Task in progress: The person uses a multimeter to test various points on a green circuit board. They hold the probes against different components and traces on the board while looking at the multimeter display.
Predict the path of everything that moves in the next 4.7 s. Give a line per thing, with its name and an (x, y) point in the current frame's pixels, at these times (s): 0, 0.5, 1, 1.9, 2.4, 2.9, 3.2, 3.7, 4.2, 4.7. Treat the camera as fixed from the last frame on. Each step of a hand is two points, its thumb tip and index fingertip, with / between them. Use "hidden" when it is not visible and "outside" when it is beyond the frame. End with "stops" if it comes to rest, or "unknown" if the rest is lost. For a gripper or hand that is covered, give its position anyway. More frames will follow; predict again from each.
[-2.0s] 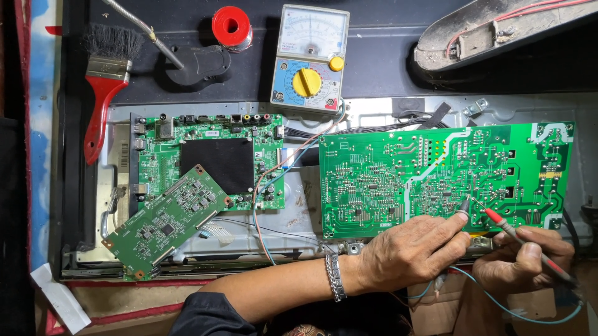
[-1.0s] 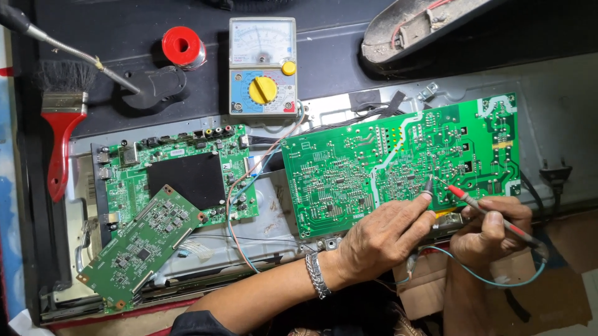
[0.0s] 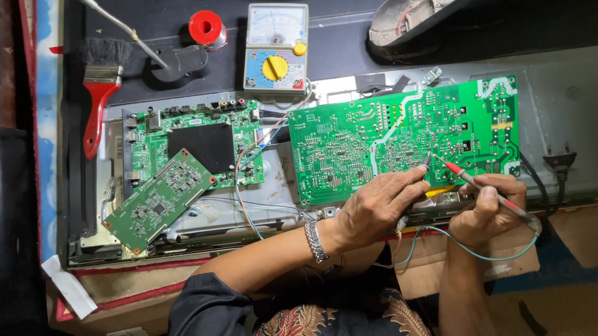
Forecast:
black test probe: (415, 189) (421, 191) (373, 185) (257, 88) (345, 171) (409, 187) (411, 184) (407, 184) stops
left hand: (418, 202)/(427, 185) (423, 195)/(436, 182) (386, 185)/(401, 179) (283, 77)/(267, 60) (376, 155)/(371, 127) (427, 184)/(439, 174) (425, 180)/(435, 172) (423, 184)/(431, 173) (421, 183)/(429, 174) (423, 179)/(431, 172)
right hand: (488, 191)/(481, 184) (492, 183)/(479, 180) (489, 190)/(482, 182) (489, 189)/(481, 181) (489, 190)/(483, 182) (494, 185)/(480, 179) (494, 185)/(480, 180) (492, 191)/(485, 185) (492, 191)/(484, 184) (499, 185)/(483, 178)

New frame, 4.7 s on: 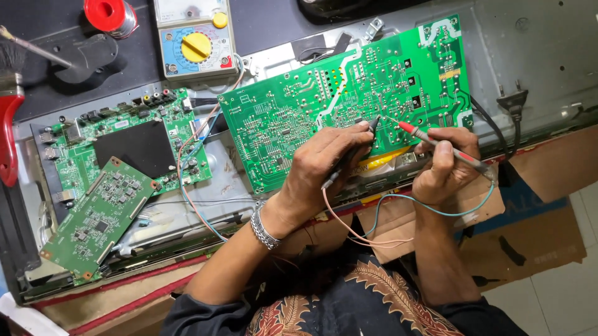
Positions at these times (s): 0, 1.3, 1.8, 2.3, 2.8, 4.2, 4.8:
red and gray test probe: (443, 147) (453, 137) stops
right hand: (449, 139)/(434, 134) (447, 128)/(446, 120) (444, 129)/(433, 128) stops

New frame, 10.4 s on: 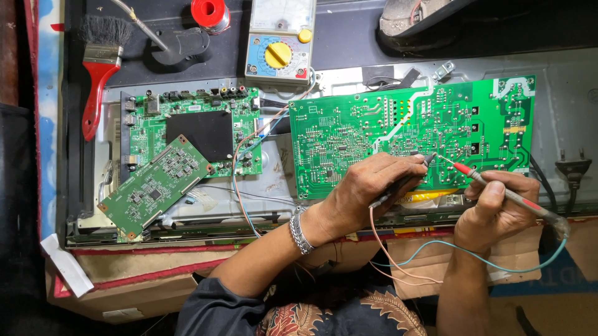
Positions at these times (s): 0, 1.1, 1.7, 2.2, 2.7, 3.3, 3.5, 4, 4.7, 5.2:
left hand: (417, 187)/(425, 173) (416, 186)/(424, 172) (416, 187)/(424, 173) (417, 187)/(424, 173) (417, 187)/(425, 173) (418, 187)/(424, 173) (417, 186)/(424, 173) (416, 188)/(424, 173) (423, 177)/(433, 171) (424, 175)/(434, 169)

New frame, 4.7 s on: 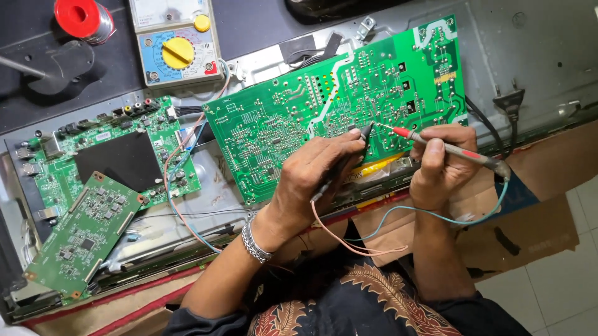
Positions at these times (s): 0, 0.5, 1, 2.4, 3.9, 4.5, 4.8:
left hand: (357, 157)/(364, 149) (357, 155)/(364, 146) (357, 165)/(361, 152) (357, 170)/(361, 152) stops
right hand: (435, 135)/(426, 134) (434, 134)/(426, 135) (437, 141)/(432, 136) (435, 145)/(434, 137) stops

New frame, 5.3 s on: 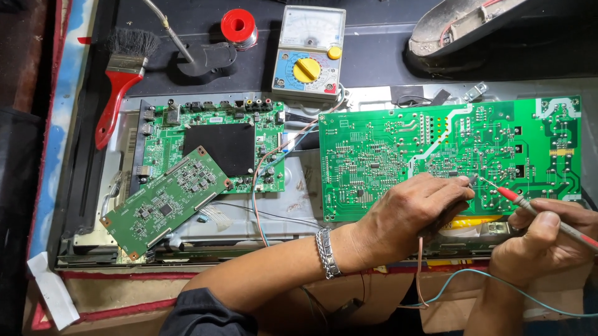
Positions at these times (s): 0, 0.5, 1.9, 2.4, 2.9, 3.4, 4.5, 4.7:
red and gray test probe: (551, 220) (552, 221) (551, 220) (552, 220) (556, 225) (558, 225) (571, 219) (569, 220)
black test probe: (448, 209) (447, 209) (446, 208) (447, 208) (448, 211) (459, 209) (462, 201) (468, 200)
left hand: (460, 212)/(471, 197) (461, 211)/(470, 197) (459, 212)/(470, 198) (458, 214)/(471, 198) (462, 209)/(472, 195) (473, 206)/(485, 194) (473, 206)/(485, 186) (485, 197)/(497, 187)
right hand: (544, 216)/(542, 208) (547, 216)/(542, 210) (549, 216)/(541, 210) (548, 216)/(543, 209) (549, 217)/(540, 210) (551, 210)/(537, 207) (563, 210)/(553, 201) (557, 203)/(547, 197)

